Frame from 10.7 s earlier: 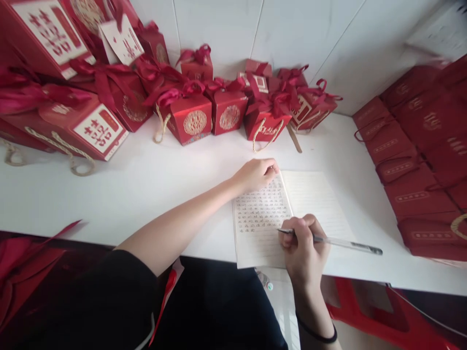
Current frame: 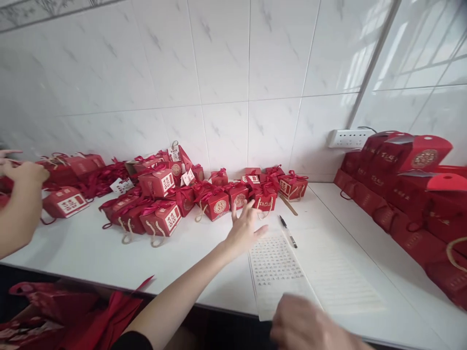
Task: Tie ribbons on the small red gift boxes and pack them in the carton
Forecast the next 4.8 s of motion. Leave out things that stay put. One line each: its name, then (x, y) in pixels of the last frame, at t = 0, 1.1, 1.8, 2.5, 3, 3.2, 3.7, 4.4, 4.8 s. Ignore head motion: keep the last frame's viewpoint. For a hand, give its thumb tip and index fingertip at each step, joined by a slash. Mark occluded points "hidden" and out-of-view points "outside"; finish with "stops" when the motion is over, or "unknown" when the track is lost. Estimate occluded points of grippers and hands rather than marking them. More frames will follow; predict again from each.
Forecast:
clear pen with black grip: (287, 231) (287, 222) (294, 226) (307, 213) (292, 205) stops
red gift box with cartoon couple and white top: (188, 180) (191, 177) (201, 168) (273, 223) stops
left hand: (266, 224)/(264, 225) (193, 183)/(191, 180) (188, 150)/(191, 145) (256, 208)/(257, 204) (273, 204)/(264, 204) (270, 203)/(268, 204) (268, 205)/(276, 202) (268, 205)/(274, 200) (266, 209)/(274, 201)

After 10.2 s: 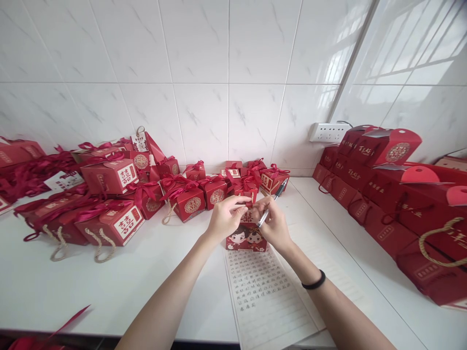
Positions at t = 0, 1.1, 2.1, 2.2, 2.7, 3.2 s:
clear pen with black grip: (271, 205) (272, 205) (272, 205) (272, 206) (308, 202) hidden
red gift box with cartoon couple and white top: (247, 231) (246, 232) (247, 232) (247, 232) (265, 213) (273, 208)
left hand: (247, 207)/(251, 201) (247, 208)/(252, 201) (246, 209)/(252, 200) (246, 209)/(252, 200) (251, 225)/(237, 194) (253, 226)/(242, 196)
right hand: (257, 214)/(261, 214) (255, 214)/(260, 213) (256, 215)/(260, 213) (256, 215)/(259, 213) (288, 197)/(298, 202) (290, 195)/(296, 192)

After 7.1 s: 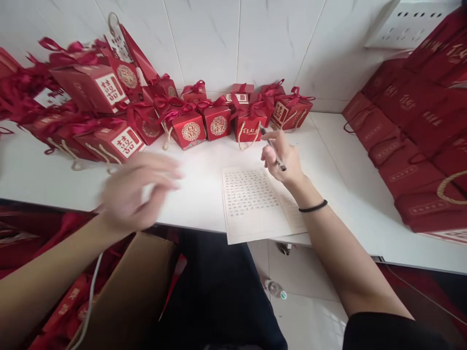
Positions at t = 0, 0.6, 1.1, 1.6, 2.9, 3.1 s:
clear pen with black grip: (274, 149) (310, 155) (295, 211) (291, 211) (294, 211) (295, 211)
right hand: (264, 147)/(259, 145) (289, 145)/(285, 152) (260, 199)/(270, 216) (256, 204)/(265, 219) (258, 205)/(266, 219) (260, 207)/(267, 220)

